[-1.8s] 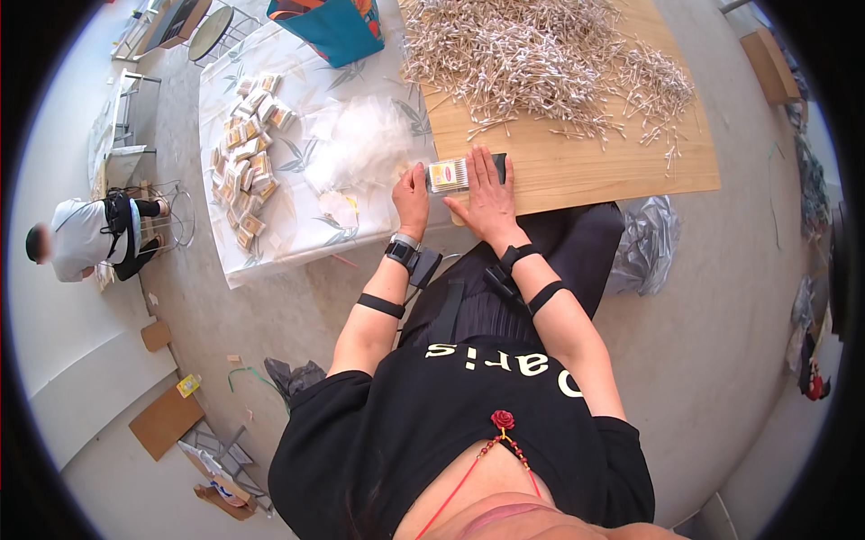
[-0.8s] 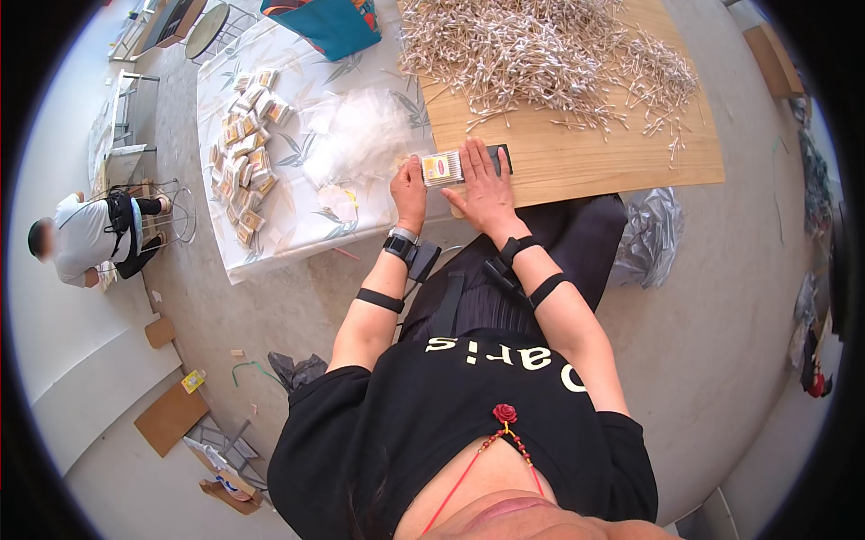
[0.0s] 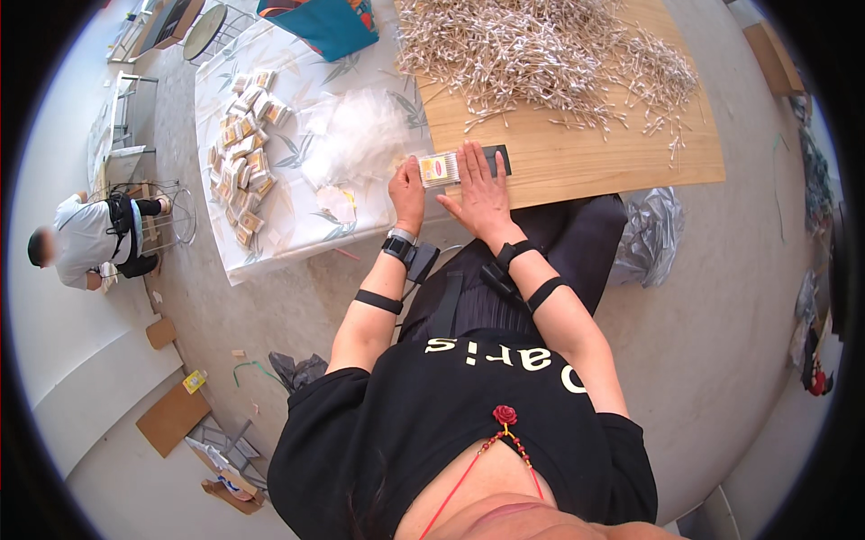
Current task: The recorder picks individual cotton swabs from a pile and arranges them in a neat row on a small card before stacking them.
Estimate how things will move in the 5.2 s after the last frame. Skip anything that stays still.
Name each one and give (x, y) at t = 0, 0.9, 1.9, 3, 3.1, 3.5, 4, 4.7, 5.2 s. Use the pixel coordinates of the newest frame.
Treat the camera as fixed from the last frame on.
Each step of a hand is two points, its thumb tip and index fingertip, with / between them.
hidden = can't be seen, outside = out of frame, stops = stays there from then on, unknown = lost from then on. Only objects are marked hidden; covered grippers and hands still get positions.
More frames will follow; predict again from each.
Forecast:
small bunch of cotton swabs: hidden hidden (549, 147) (518, 142) (518, 142) (521, 140) (518, 138) (522, 131) (531, 153)
left hand: (410, 158)/(423, 171) (405, 161)/(408, 168) (533, 159)/(529, 151) (493, 126)/(487, 124) (493, 127)/(487, 125) (504, 143)/(503, 134) (504, 147)/(501, 142) (499, 133)/(496, 130) (519, 155)/(517, 151)
right hand: (437, 198)/(462, 148) (448, 189)/(469, 145) (548, 174)/(564, 158) (539, 148)/(535, 141) (539, 148)/(535, 141) (545, 148)/(541, 143) (535, 144)/(535, 140) (549, 160)/(549, 148) (543, 186)/(541, 180)

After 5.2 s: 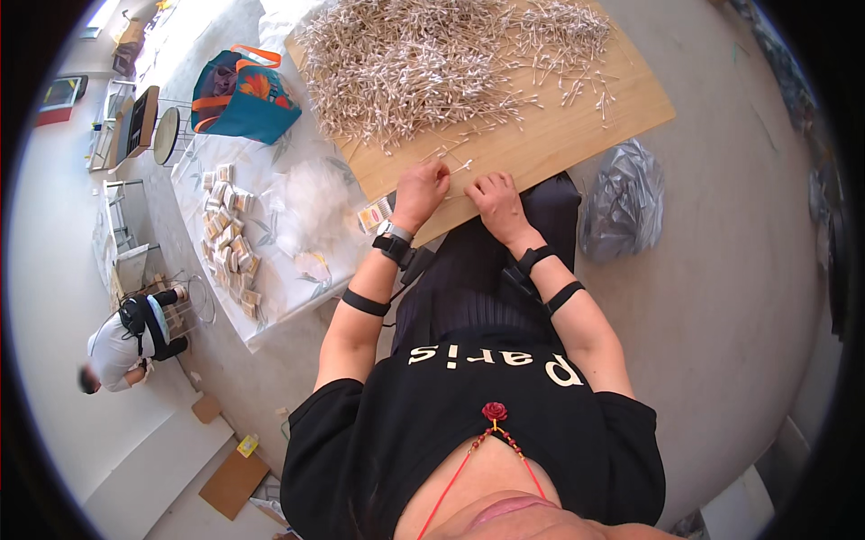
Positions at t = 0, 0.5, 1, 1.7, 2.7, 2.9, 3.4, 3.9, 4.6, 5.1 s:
small bunch of cotton swabs: (458, 170) (465, 177) stops
left hand: (446, 177)/(443, 173) (450, 178)/(449, 175) (451, 194)/(449, 175) (447, 161)/(443, 153) (434, 149)/(431, 146) (440, 161)/(437, 157) (414, 165)/(406, 160) (426, 164)/(422, 163) (444, 174)/(440, 172) (448, 178)/(443, 176)
right hand: (477, 197)/(473, 192) (485, 179)/(485, 172) (474, 168)/(475, 162) (474, 165)/(478, 162) (479, 170)/(476, 168) (473, 173)/(474, 168) (476, 172)/(476, 162) (477, 174)/(478, 167) (476, 176)/(476, 170) (482, 186)/(482, 178)

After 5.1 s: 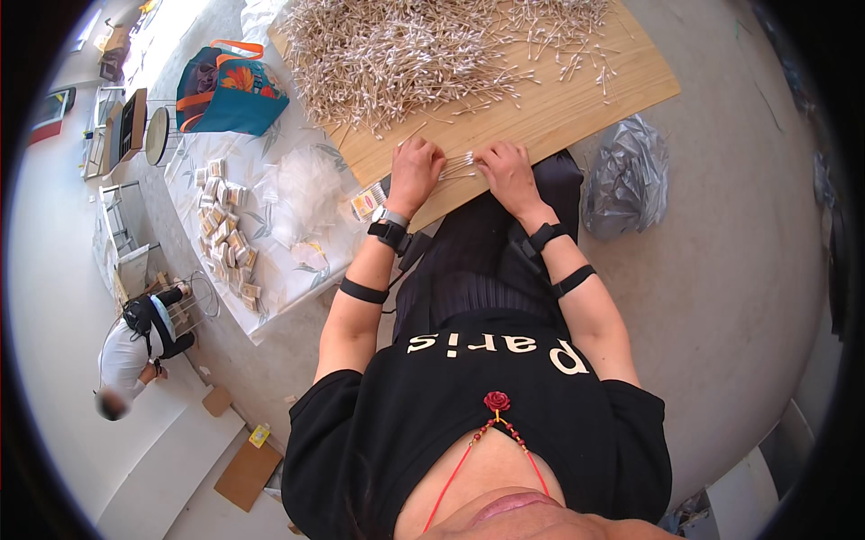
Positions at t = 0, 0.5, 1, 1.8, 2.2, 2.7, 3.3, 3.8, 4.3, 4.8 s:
left hand: (443, 160)/(438, 158) (439, 165)/(435, 161) (473, 207)/(475, 202) (481, 240)/(483, 236) (482, 247)/(487, 240) (489, 263)/(501, 249) (489, 268)/(502, 252) (500, 265)/(510, 250) (497, 263)/(507, 248) (437, 203)/(433, 190)
right hand: (480, 167)/(479, 159) (475, 174)/(474, 163) (485, 0)/outside (505, 207)/(508, 205) (508, 206)/(511, 205) (529, 209)/(531, 206) (539, 208)/(536, 203) (527, 68)/(554, 17) (487, 181)/(487, 164) (475, 184)/(476, 164)

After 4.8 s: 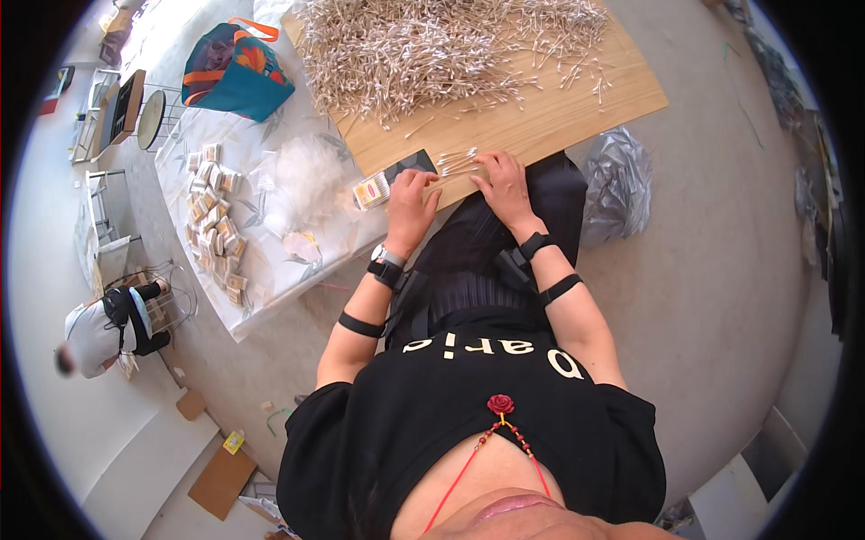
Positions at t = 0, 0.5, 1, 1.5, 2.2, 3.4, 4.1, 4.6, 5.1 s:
left hand: (438, 194)/(435, 181) (449, 180)/(447, 167) (449, 182)/(447, 170) unknown
right hand: (476, 178)/(478, 158) (472, 178)/(473, 159) (472, 168)/(475, 152) (474, 170)/(476, 154) (472, 166)/(470, 155) (491, 116)/(490, 112) (472, 149)/(472, 146) (488, 123)/(491, 113) (486, 123)/(488, 119)

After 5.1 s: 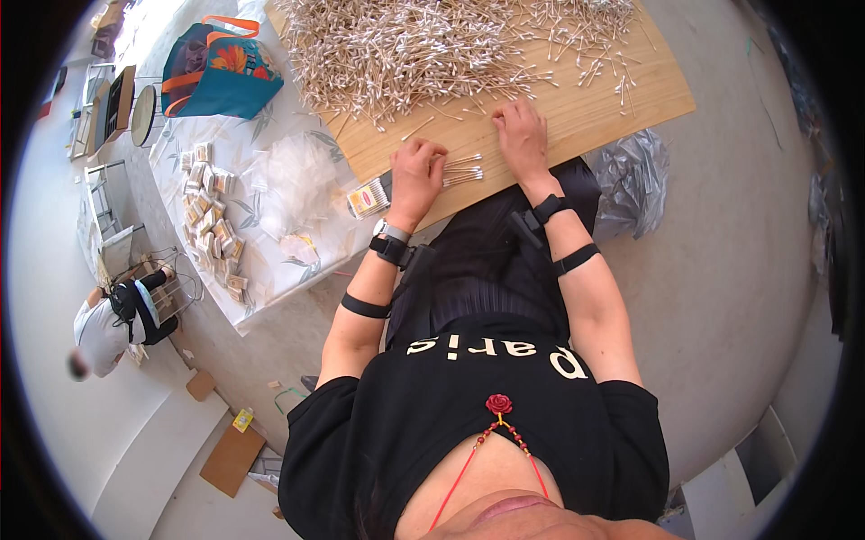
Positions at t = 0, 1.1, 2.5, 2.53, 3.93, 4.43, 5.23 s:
single cotton swab: (485, 113) (463, 143) hidden hidden (454, 140) (456, 151) (456, 151)
left hand: (444, 161)/(445, 155) (448, 177)/(445, 170) (458, 189)/(454, 170) (458, 189)/(454, 169) (436, 147)/(434, 144) (389, 135)/(374, 134) (371, 138)/(363, 143)
right hand: (494, 121)/(497, 117) (481, 149)/(480, 144) unknown

